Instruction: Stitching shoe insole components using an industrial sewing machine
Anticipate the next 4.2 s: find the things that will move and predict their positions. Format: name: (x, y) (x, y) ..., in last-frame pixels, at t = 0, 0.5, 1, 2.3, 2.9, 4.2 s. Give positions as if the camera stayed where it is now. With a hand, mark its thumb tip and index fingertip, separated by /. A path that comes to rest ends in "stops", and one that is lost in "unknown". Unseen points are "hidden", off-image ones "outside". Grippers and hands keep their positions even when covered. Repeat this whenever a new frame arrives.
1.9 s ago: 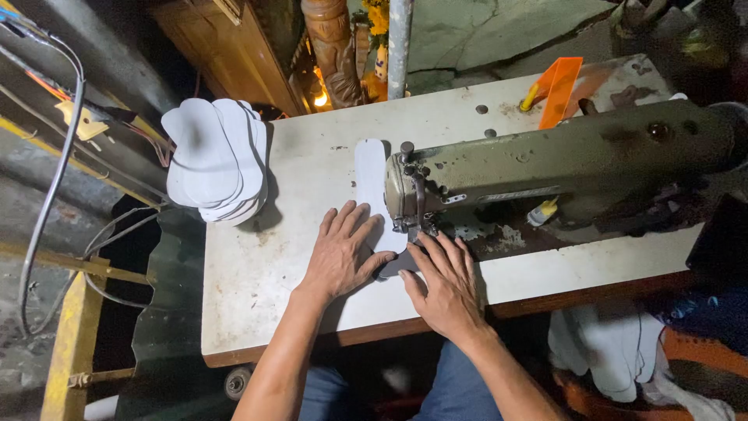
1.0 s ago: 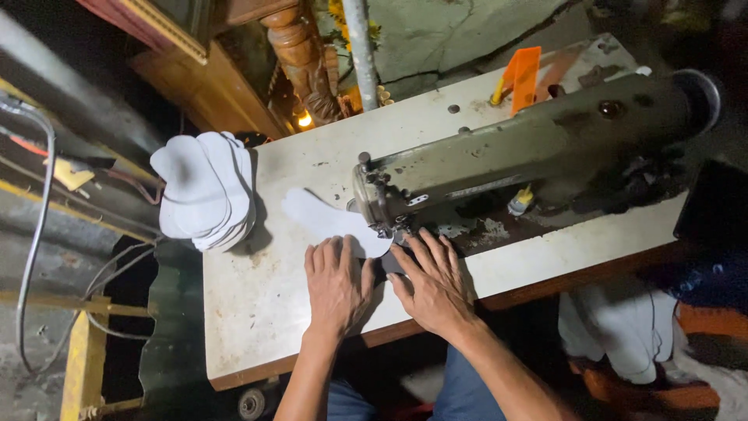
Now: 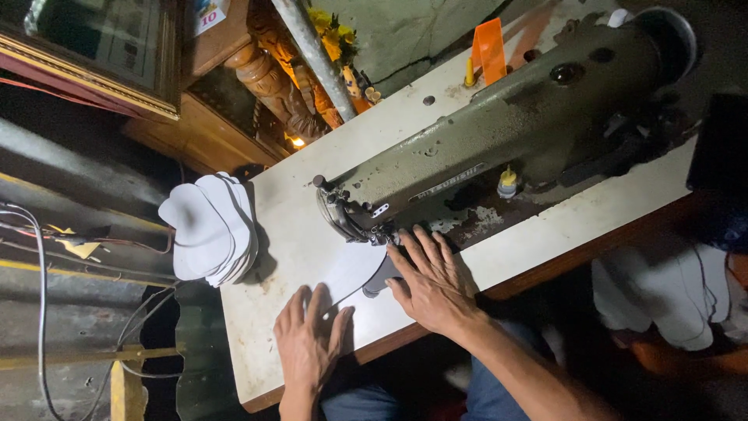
white insole with a small end mark: (345, 278) (348, 287) (363, 291) (373, 272) (372, 264) (371, 259)
left hand: (349, 314)/(323, 285) (336, 347)/(323, 330) (364, 362)/(353, 343) (395, 335)/(381, 307) (394, 321)/(382, 298) (384, 300)/(368, 267)
right hand: (389, 282)/(389, 242) (389, 281)/(384, 247) (390, 282)/(383, 249) (406, 273)/(387, 253) (409, 274)/(388, 253) (412, 279)/(388, 256)

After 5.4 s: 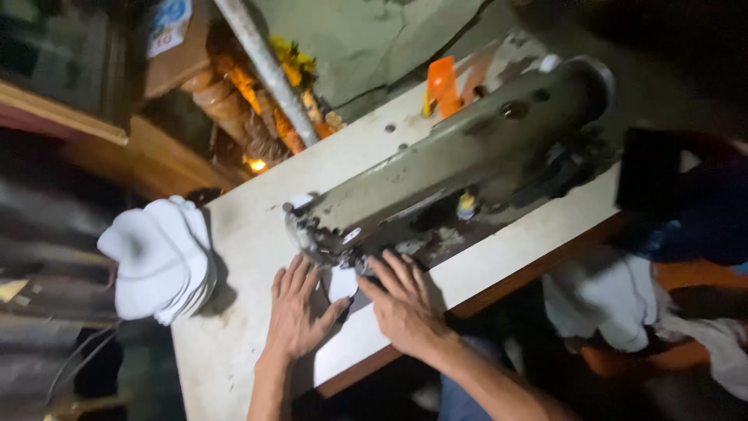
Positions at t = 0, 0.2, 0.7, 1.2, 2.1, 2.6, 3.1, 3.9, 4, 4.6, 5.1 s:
white insole with a small end mark: (338, 274) (333, 272) (313, 250) (295, 252) (321, 303) (345, 327) (358, 314) (351, 304) (350, 302) (348, 293) (345, 286)
left hand: (345, 299)/(325, 262) (346, 297)/(321, 261) (353, 290)/(320, 252) (356, 289)/(317, 262) (347, 340)/(323, 316) (366, 400)/(343, 376) (380, 378)/(370, 359) (371, 361)/(354, 339) (370, 359)/(353, 337) (364, 347)/(348, 329) (359, 336)/(343, 321)
right hand: (381, 301)/(358, 277) (379, 299)/(359, 279) (379, 299)/(362, 282) (369, 302)/(360, 282) (366, 297)/(360, 266) (370, 296)/(354, 273) (386, 291)/(359, 277) (386, 294)/(360, 277) (385, 295)/(359, 278) (381, 294)/(359, 277) (380, 291)/(361, 274)

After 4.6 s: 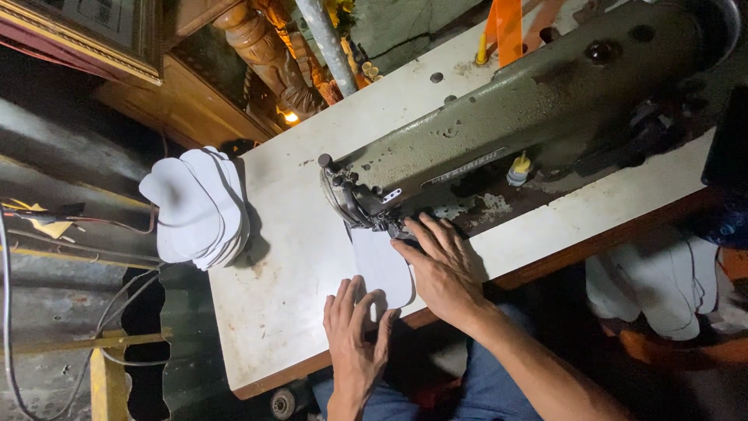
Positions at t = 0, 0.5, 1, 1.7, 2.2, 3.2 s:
white insole with a small end mark: (381, 257) (378, 250) (375, 246) (373, 242) (375, 239) (369, 234)
left hand: (394, 313)/(379, 294) (390, 302)/(374, 285) (392, 292)/(369, 275) (383, 277)/(359, 252) (385, 269)/(365, 232) (367, 253)/(340, 232)
right hand: (415, 261)/(393, 242) (415, 258)/(396, 239) (415, 258)/(396, 238) (419, 260)/(397, 237) (419, 263)/(399, 242) (595, 312)/(603, 291)

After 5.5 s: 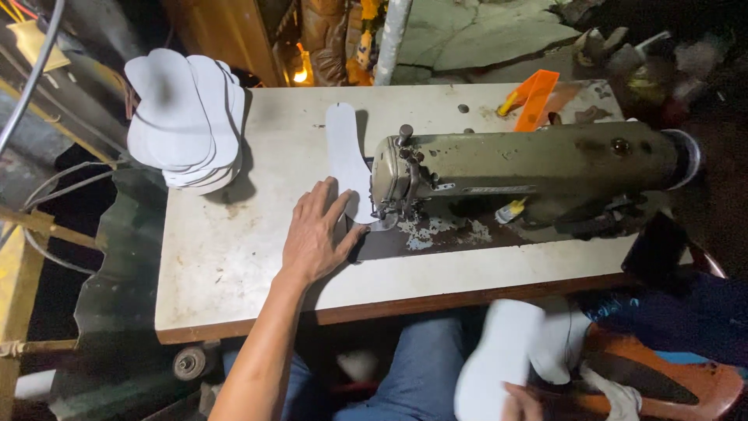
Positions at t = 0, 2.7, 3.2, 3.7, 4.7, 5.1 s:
white insole with a small end mark: (349, 164) (354, 160) (353, 159) (353, 156) (344, 153) (328, 142)
white insole: (497, 360) (314, 257) stops
left hand: (364, 227)/(351, 192) (366, 210)/(364, 190) (366, 208)/(363, 189) (363, 207)/(360, 183) (360, 200)/(355, 181) (348, 189)/(341, 169)

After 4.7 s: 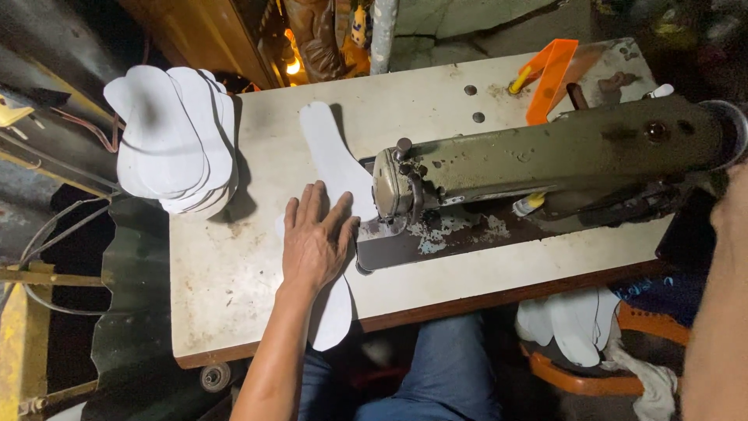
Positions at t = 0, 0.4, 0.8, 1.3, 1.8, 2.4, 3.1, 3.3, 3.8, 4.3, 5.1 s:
white insole with a small end mark: (337, 163) (317, 154) (312, 150) stops
small oil bottle with yellow nozzle: (528, 205) (528, 205) (528, 205) (501, 219) (424, 237) (415, 233) (415, 233) (413, 232) (412, 233) (414, 234) (412, 228)
left hand: (357, 218)/(350, 196) (342, 208)/(332, 185) (337, 205)/(324, 183) (332, 204)/(319, 183) stops

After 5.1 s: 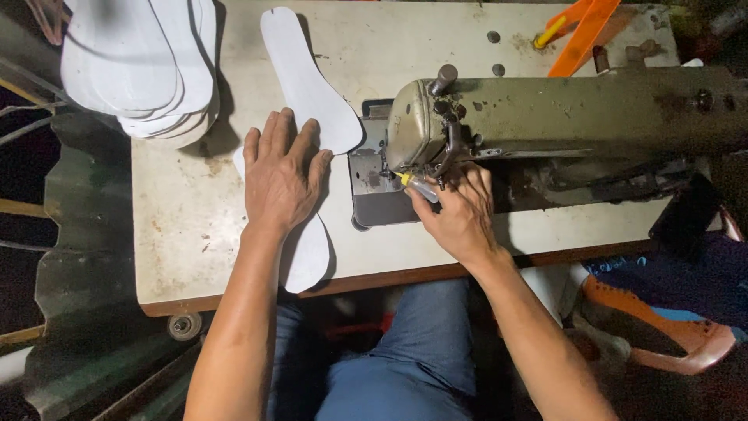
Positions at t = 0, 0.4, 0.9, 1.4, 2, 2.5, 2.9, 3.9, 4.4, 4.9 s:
small oil bottle with yellow nozzle: (420, 187) (422, 197) (465, 192) (540, 174) (527, 168) stops
left hand: (329, 149)/(314, 124) (329, 150)/(313, 125) (333, 152)/(318, 125) (337, 151)/(318, 126) (337, 151)/(319, 126) (339, 152)/(320, 126) (339, 152)/(321, 127) (340, 153)/(320, 126) (342, 153)/(320, 127) (333, 160)/(322, 150)
right hand: (411, 186)/(426, 181) (415, 197)/(421, 185) (462, 195)/(476, 182) (548, 180)/(563, 171) (533, 180)/(547, 173) (520, 227)/(526, 198) (434, 231)/(436, 202) (406, 240)/(422, 193) (373, 270)/(390, 225) (373, 278)/(384, 211)

